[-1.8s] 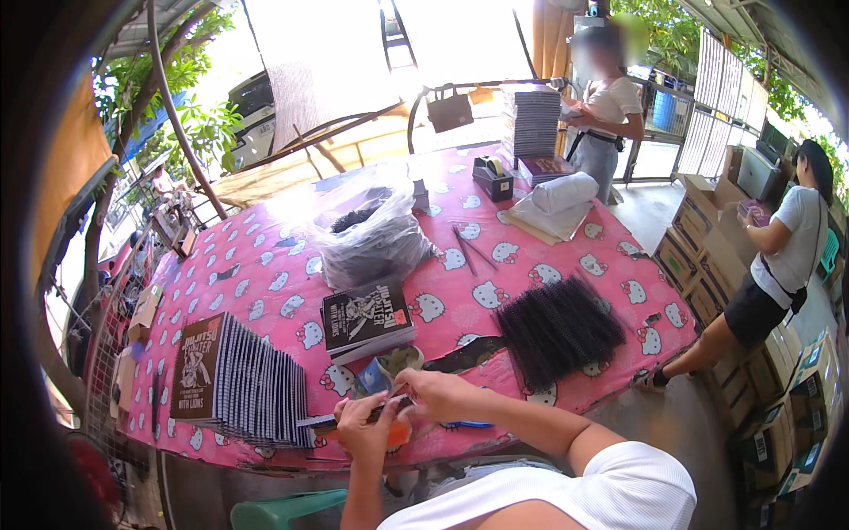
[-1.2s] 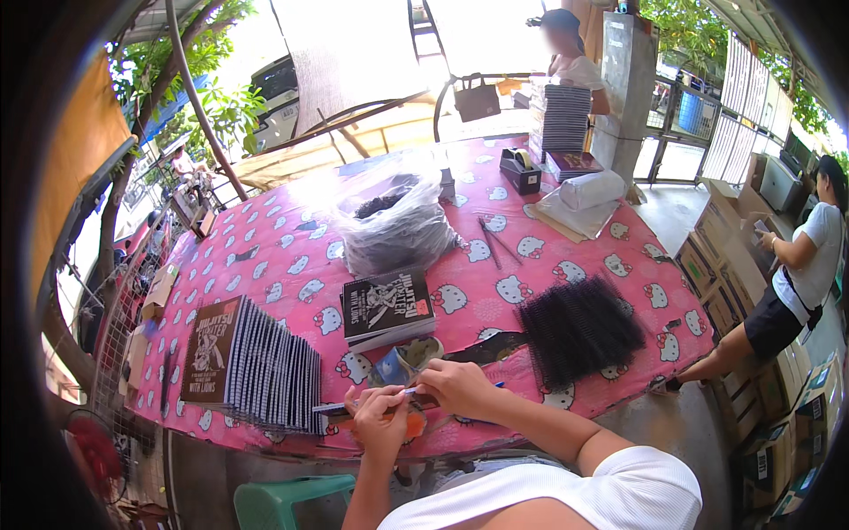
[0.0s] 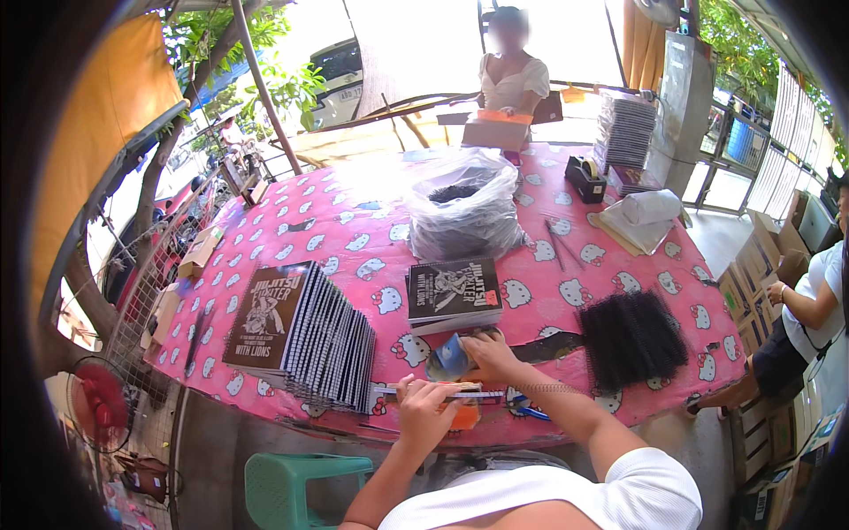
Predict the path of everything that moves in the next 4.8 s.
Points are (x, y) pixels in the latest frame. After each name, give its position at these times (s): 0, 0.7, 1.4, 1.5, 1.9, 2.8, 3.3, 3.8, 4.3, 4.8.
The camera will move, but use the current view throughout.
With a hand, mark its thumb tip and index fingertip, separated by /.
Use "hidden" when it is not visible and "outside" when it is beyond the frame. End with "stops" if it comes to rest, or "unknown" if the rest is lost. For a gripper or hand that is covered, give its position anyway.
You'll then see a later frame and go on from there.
black Jiujitsu notebook: (458, 396) (450, 395) (452, 393) (450, 388) (449, 387) (377, 372) (406, 382) (405, 384) (398, 386) (338, 229)
blue-strapped slipper: (460, 354) (536, 354) (451, 366) (448, 347) (429, 354) (452, 358) stops
blue-handled pliers: (528, 408) (528, 408) (528, 408) (528, 408) (528, 408) (526, 404) (490, 419) (472, 420) (526, 400) (532, 402)
black spiral coil: (524, 390) (524, 390) (485, 388) (472, 382) (463, 382) (388, 366) (445, 377) (447, 378) (440, 377) (370, 349)
left hand: (463, 399)/(454, 390) (468, 397)/(451, 384) (434, 395)/(415, 382) (427, 390)/(407, 376) (404, 385)/(383, 362) (357, 400)/(335, 405) (447, 410)/(437, 404) (441, 418)/(438, 408) (442, 411)/(433, 402) (206, 377)/(203, 359)
right hand: (466, 376)/(465, 344) (512, 373)/(501, 346) (472, 368)/(460, 345) (465, 363)/(449, 337) (450, 364)/(427, 336) (529, 412)/(534, 378) (496, 431)/(496, 404) (476, 431)/(479, 408) (522, 405)/(519, 384) (345, 213)/(351, 196)

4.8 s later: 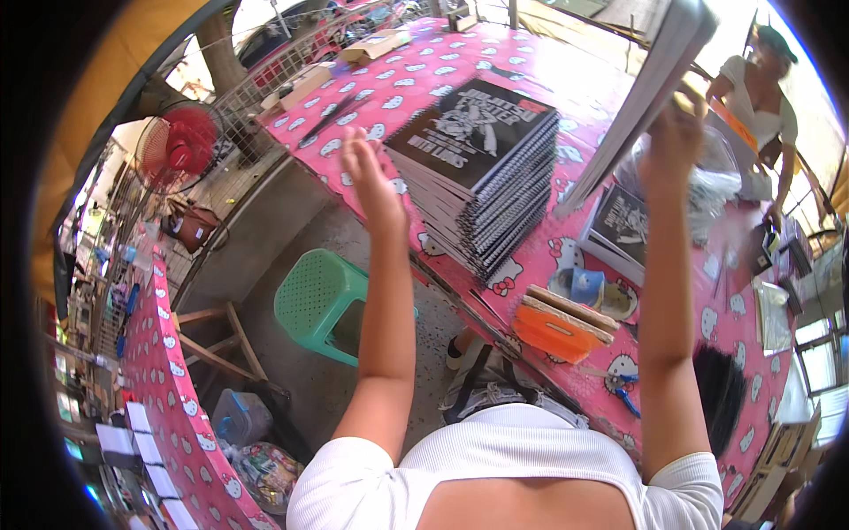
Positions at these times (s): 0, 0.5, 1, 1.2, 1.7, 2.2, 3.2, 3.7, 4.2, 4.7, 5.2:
black Jiujitsu notebook: (639, 106) (489, 126) (480, 124) stops
black Jiujitsu notebook: (624, 223) (624, 223) (624, 223) (649, 237) (608, 309) (579, 315) (565, 293) stops
black spiral coil: (570, 232) (523, 164) (524, 148) stops
black spiral coil: hidden hidden hidden hidden hidden hidden hidden (658, 334) (653, 343) (671, 352) (665, 355)
left hand: (355, 145)/(357, 126) (386, 115)/(405, 119) (460, 461)/(574, 394) (602, 291)/(591, 222) (560, 283)/(556, 252) (547, 306)/(510, 249) (626, 341)/(624, 331) stops
right hand: (650, 97)/(656, 88) (555, 105)/(558, 95) (665, 262)/(674, 264) (683, 269)/(694, 267) (612, 348)/(618, 332) (643, 358)/(669, 339) (692, 358)/(701, 356) (666, 342)/(669, 332) (631, 336)/(629, 334) (637, 337)/(640, 324) (630, 350)/(629, 335)

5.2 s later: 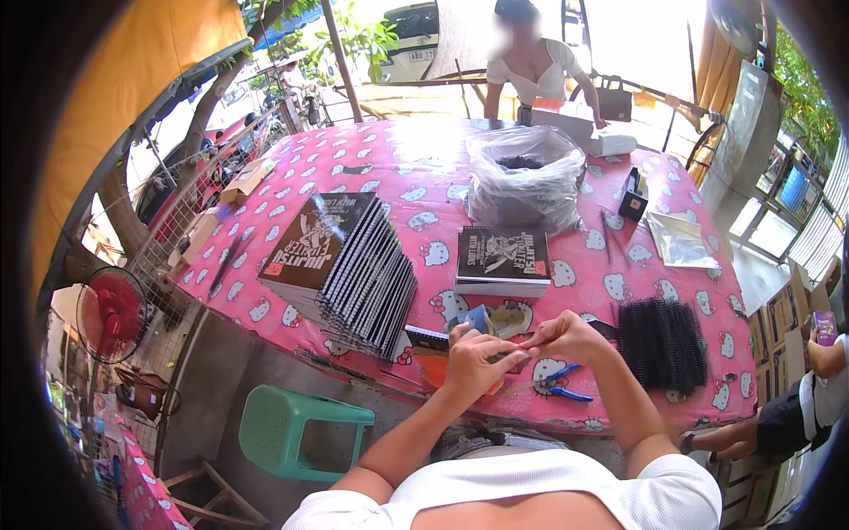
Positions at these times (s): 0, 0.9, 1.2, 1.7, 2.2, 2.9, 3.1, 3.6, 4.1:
black Jiujitsu notebook: (444, 343) (465, 349) (464, 352) (472, 356) (455, 353) (464, 353) (459, 354) (472, 352) (480, 349)
blue-strapped slipper: (490, 321) (490, 321) (490, 321) (490, 321) (490, 321) (490, 321) (490, 321) (480, 314) (518, 317)
black spiral coil: (570, 339) (565, 343) (563, 345) (555, 350) (542, 356) (535, 355) (534, 352) (533, 346) (522, 341)
left hand: (520, 353)/(512, 346) (510, 353)/(505, 343) (510, 356)/(506, 345) (506, 362)/(505, 349) (501, 363)/(498, 351) (504, 361)/(484, 325) (497, 356)/(486, 331) (498, 352)/(483, 338) (500, 349)/(485, 330)
right hand: (531, 354)/(524, 343) (534, 350)/(536, 338) (535, 352)/(538, 342) (533, 356)/(537, 341) (521, 359)/(526, 346) (506, 362)/(515, 344) (524, 390)/(531, 379) (497, 332)/(509, 315) (540, 328)/(530, 306)

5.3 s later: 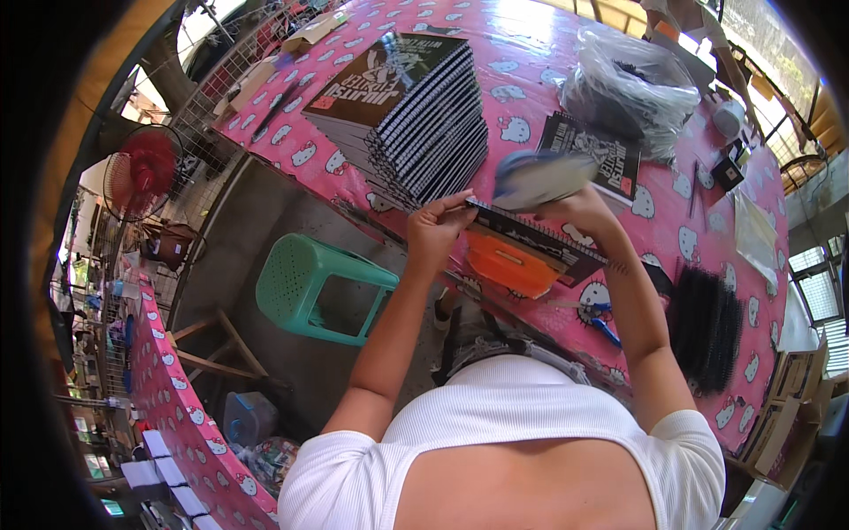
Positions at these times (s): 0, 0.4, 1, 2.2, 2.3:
black Jiujitsu notebook: (533, 241) (535, 236) (530, 229) (384, 78) (384, 78)
blue-strapped slipper: (544, 179) (533, 206) stops
blue-handled pliers: (602, 319) (602, 319) (574, 326) (590, 322) (590, 322)
black spiral coil: (550, 233) (555, 243) (567, 261) (419, 87) (419, 87)
left hand: (475, 213)/(470, 192) (509, 221)/(497, 203) (549, 286)/(542, 275) (311, 86)/(304, 89) (308, 88)/(302, 91)
right hand: (535, 210)/(527, 181) (594, 300)/(608, 261) (571, 335)/(591, 309) (623, 180)/(628, 186) (621, 181)/(627, 186)

